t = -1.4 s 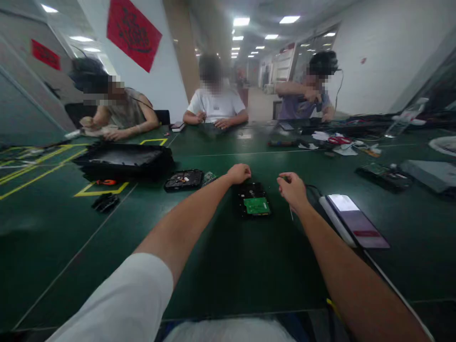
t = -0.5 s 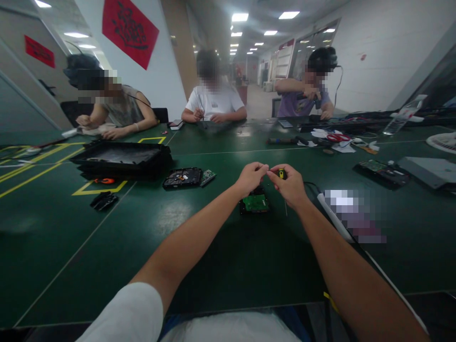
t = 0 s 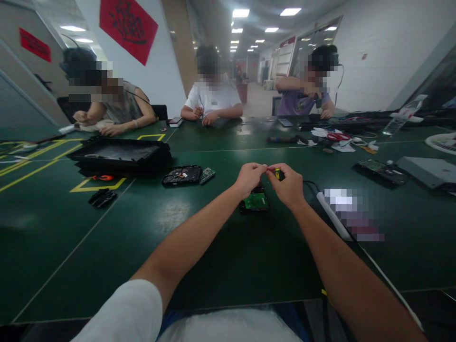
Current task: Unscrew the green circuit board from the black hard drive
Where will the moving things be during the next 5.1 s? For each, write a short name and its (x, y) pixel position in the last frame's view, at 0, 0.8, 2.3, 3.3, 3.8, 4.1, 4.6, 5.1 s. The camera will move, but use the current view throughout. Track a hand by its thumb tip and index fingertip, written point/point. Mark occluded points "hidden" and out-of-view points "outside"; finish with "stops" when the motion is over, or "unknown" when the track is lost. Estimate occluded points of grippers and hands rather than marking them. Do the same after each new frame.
yellow and black screwdriver: (280, 176) (281, 176) (275, 186) (275, 187) (279, 183) (274, 186) stops
left hand: (267, 165)/(264, 172) (262, 172)/(261, 178) (258, 208)/(259, 198) stops
right hand: (267, 171)/(268, 170) (270, 171)/(270, 172) (263, 192)/(265, 191) (263, 191)/(264, 191) (265, 186)/(267, 186) (263, 191)/(264, 191) stops

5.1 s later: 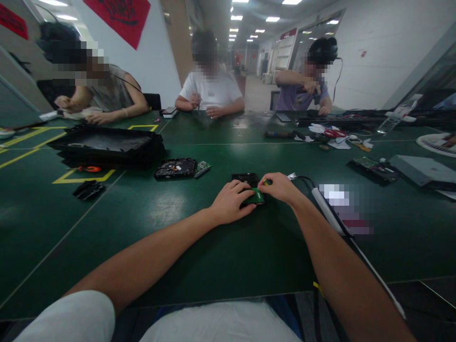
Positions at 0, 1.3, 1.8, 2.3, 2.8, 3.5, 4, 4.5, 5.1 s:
yellow and black screwdriver: (269, 182) (269, 182) (269, 182) (268, 181) (268, 182) (272, 177) (285, 160) (275, 161) (274, 161)
right hand: (259, 187)/(260, 187) (259, 185)/(260, 187) (260, 185)/(260, 187) (260, 184)/(260, 185) (261, 184)/(260, 185) (264, 178)/(261, 178) (275, 158)/(281, 148) (272, 163)/(274, 146) (268, 162)/(273, 146)

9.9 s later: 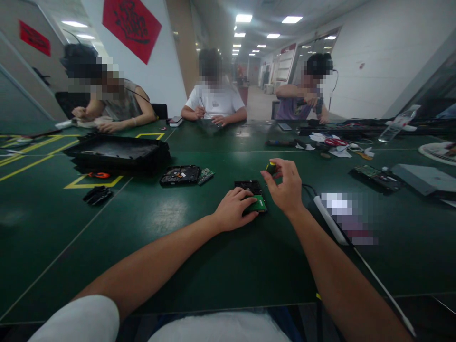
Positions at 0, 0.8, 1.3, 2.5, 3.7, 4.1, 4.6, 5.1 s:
right hand: (265, 172)/(269, 160) (272, 169)/(271, 157) (271, 170)/(268, 156) (268, 171)/(271, 159) (274, 170)/(272, 155) (267, 171)/(270, 160) (269, 171)/(271, 156) (271, 167)/(271, 160)

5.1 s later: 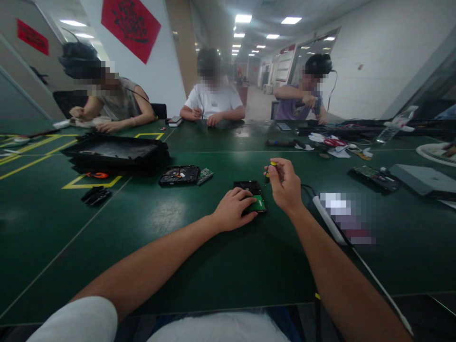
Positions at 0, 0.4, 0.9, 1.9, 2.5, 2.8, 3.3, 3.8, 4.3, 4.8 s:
right hand: (270, 167)/(270, 160) (272, 164)/(269, 162) (275, 161)/(270, 166) (278, 160)/(266, 166) (276, 161)/(268, 164) (274, 162)/(269, 166) (268, 166)/(271, 167) (276, 162)/(270, 165) (272, 163)/(271, 167) (277, 160)/(268, 165)

